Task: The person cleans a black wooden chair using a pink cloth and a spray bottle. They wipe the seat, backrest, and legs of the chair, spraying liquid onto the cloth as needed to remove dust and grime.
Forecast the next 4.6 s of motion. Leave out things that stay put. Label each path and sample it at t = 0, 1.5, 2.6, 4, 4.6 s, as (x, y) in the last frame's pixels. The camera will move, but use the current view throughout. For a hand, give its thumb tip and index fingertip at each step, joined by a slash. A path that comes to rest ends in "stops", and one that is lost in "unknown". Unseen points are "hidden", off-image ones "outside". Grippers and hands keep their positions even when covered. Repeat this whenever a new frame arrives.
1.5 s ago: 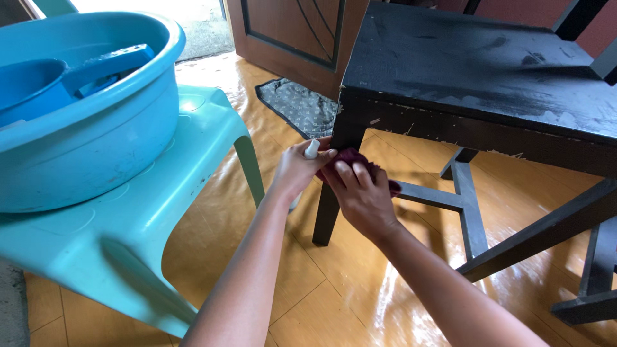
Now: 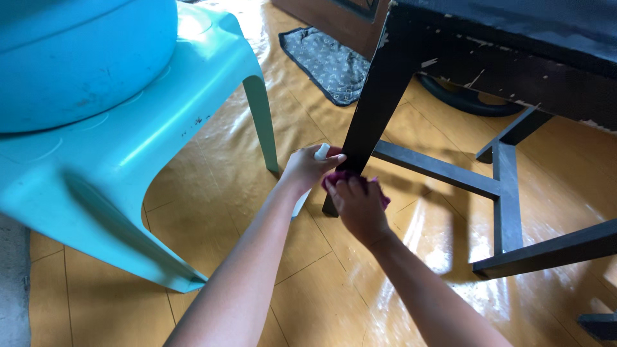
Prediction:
pink cloth: (351, 181) (354, 229) (338, 208) (386, 120) (384, 127)
small white spray bottle with blue base: (308, 183) (305, 204) (307, 203) (310, 177) (304, 180)
left hand: (344, 158)/(340, 153) (340, 169)/(338, 162) (340, 172)/(328, 168) (346, 137)/(347, 112) (339, 142)/(351, 119)
right hand: (340, 199)/(329, 181) (325, 224)/(324, 210) (345, 204)/(350, 189) (382, 132)/(391, 111) (377, 143)/(389, 123)

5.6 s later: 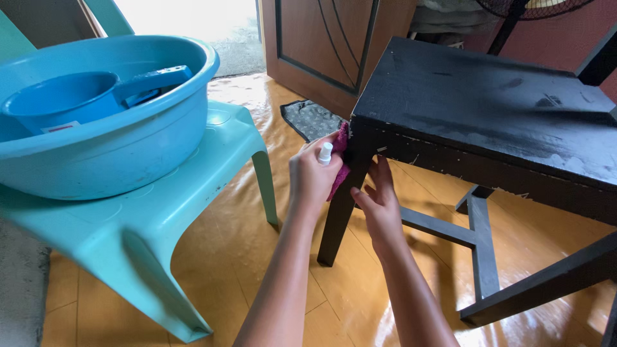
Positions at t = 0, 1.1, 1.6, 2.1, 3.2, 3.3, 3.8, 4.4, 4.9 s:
pink cloth: (340, 159) (334, 208) (332, 212) (343, 195) (333, 243) (329, 252) (327, 279) (348, 282) (371, 248)
small white spray bottle with blue base: (324, 157) (320, 207) (317, 211) (332, 206) (319, 240) (317, 249) (319, 267) (333, 305) (320, 262)
left hand: (335, 156)/(335, 135) (327, 204)/(329, 189) (326, 209)/(328, 192) (339, 201)/(335, 181) (328, 232)/(328, 223) (324, 242)/(325, 233) (321, 267)/(324, 264) (332, 265)/(334, 269) (347, 231)/(349, 229)
right hand: (355, 189)/(379, 153) (358, 187)/(378, 158) (354, 201)/(364, 176) (349, 212)/(354, 197) (350, 221)/(354, 202) (349, 222)/(352, 204) (348, 225)/(352, 207) (355, 230)/(356, 212) (377, 237)/(373, 230)

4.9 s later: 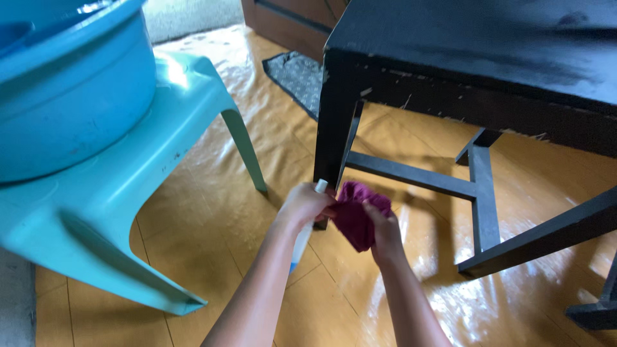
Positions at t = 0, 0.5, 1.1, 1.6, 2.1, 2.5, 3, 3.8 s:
pink cloth: (360, 214) (361, 141) (366, 143) (336, 211) (324, 220) (323, 200) (312, 235) (329, 207)
small white spray bottle with blue base: (305, 231) (304, 139) (304, 138) (302, 144) (301, 149) (299, 156) (300, 164) (302, 158)
left hand: (333, 198)/(336, 195) (328, 136)/(305, 125) (329, 138)/(304, 130) (333, 142)/(311, 135) (332, 144)/(312, 142) (325, 148)/(312, 137) (324, 157)/(312, 147) (327, 149)/(303, 128)
right hand: (366, 202)/(362, 195) (394, 110)/(365, 103) (399, 104)/(372, 97) (352, 187)/(334, 189) (337, 203)/(336, 201) (337, 189)/(339, 182) (323, 221)/(329, 216) (332, 203)/(344, 177)

